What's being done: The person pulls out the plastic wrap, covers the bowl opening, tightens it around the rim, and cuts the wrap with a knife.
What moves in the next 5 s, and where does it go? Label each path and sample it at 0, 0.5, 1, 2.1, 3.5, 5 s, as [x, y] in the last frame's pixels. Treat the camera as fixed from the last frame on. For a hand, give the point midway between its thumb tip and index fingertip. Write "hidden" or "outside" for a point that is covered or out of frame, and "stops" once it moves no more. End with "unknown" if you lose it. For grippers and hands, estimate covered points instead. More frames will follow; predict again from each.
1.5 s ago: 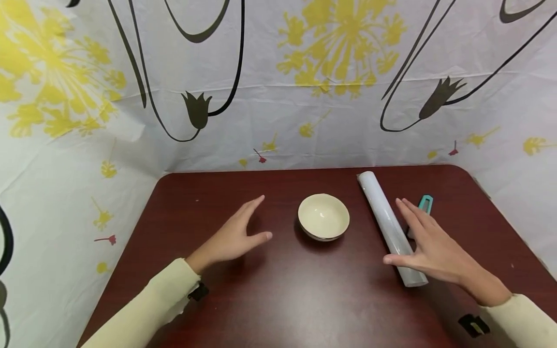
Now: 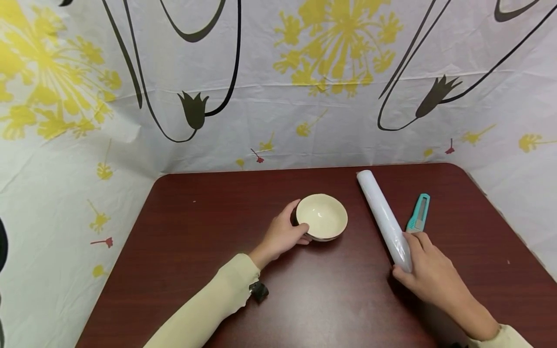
cream ceramic bowl: [321, 217] [320, 224] [321, 234] [325, 243] [329, 240] [329, 240]
white roll of plastic wrap: [387, 224] [378, 220] [355, 213] [321, 203] [318, 200] [317, 201]
left hand: [310, 213] [308, 219] [308, 228] [310, 234] [293, 203] [279, 189]
right hand: [405, 251] [399, 246] [383, 234] [362, 207] [355, 196] [360, 192]

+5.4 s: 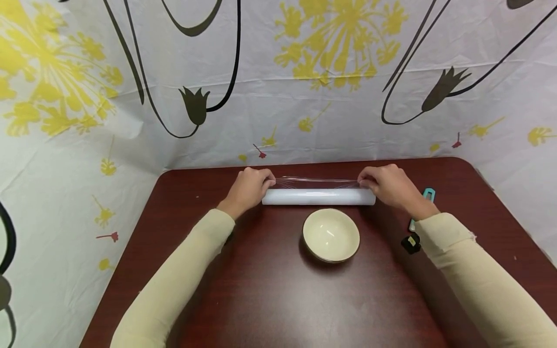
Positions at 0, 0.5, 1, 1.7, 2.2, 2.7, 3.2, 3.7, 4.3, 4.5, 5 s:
left hand: [280, 182] [278, 178] [277, 173] [277, 159] [276, 150] [276, 143] [276, 135] [275, 132] [273, 152] [273, 158] [272, 179]
right hand: [365, 183] [367, 176] [369, 168] [375, 157] [377, 150] [381, 141] [385, 134] [388, 130] [397, 146] [400, 150] [409, 174]

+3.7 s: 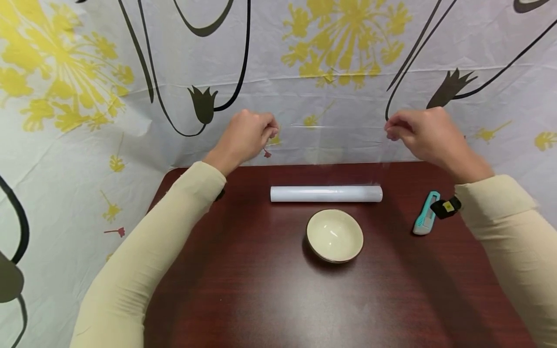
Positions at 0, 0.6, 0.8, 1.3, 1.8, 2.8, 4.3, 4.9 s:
white roll of plastic wrap: [326, 194] [327, 199] [327, 201] stops
left hand: [282, 131] [279, 150] [280, 156] [279, 177] [273, 203] [269, 251] [277, 277] [277, 261]
right hand: [393, 130] [402, 146] [406, 150] [415, 173] [421, 207] [422, 265] [399, 285] [385, 267]

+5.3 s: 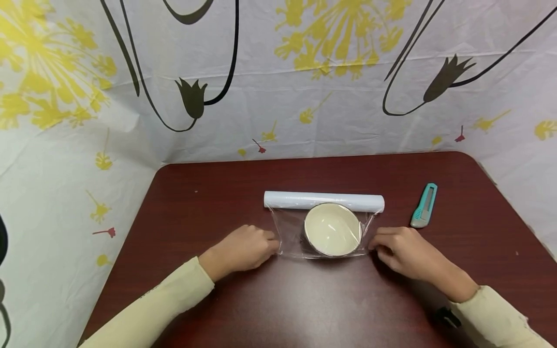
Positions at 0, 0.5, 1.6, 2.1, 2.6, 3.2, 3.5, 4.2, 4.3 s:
left hand: [279, 253] [293, 254] [296, 240] [301, 222] [306, 222] [311, 228] [315, 231] stops
right hand: [377, 251] [370, 252] [369, 246] [370, 232] [364, 222] [362, 224] [361, 226] [360, 237] [361, 237]

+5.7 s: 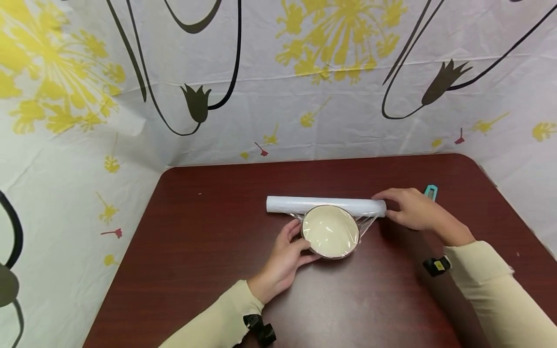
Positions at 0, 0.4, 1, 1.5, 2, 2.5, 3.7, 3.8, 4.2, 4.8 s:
cream ceramic bowl: [330, 232] [330, 232] [330, 232] [327, 231] [317, 226] [312, 219] [307, 208] stops
white roll of plastic wrap: [326, 204] [326, 204] [327, 204] [335, 201] [342, 201] [347, 205] [356, 210] stops
left hand: [311, 232] [316, 232] [315, 231] [311, 226] [301, 216] [298, 205] [297, 188] [296, 189] [294, 194] [292, 195]
right hand: [384, 206] [380, 207] [382, 210] [390, 220] [391, 233] [378, 234] [365, 244] [363, 245] [365, 244] [371, 245]

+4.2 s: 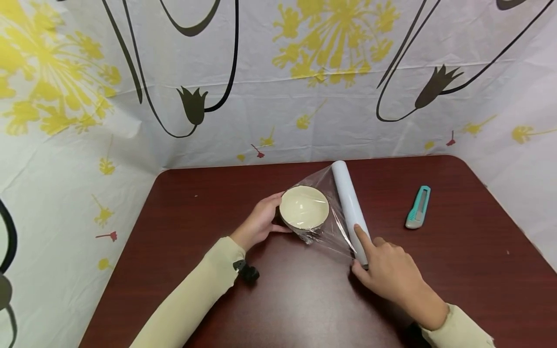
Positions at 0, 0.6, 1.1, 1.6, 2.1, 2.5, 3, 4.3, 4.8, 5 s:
white roll of plastic wrap: [352, 211] [355, 210] [357, 210] [360, 210] [360, 210] [362, 211] [360, 212] [366, 212] [375, 209] [376, 209]
right hand: [360, 245] [366, 245] [366, 245] [369, 246] [362, 247] [363, 242] [379, 233] [378, 226] stops

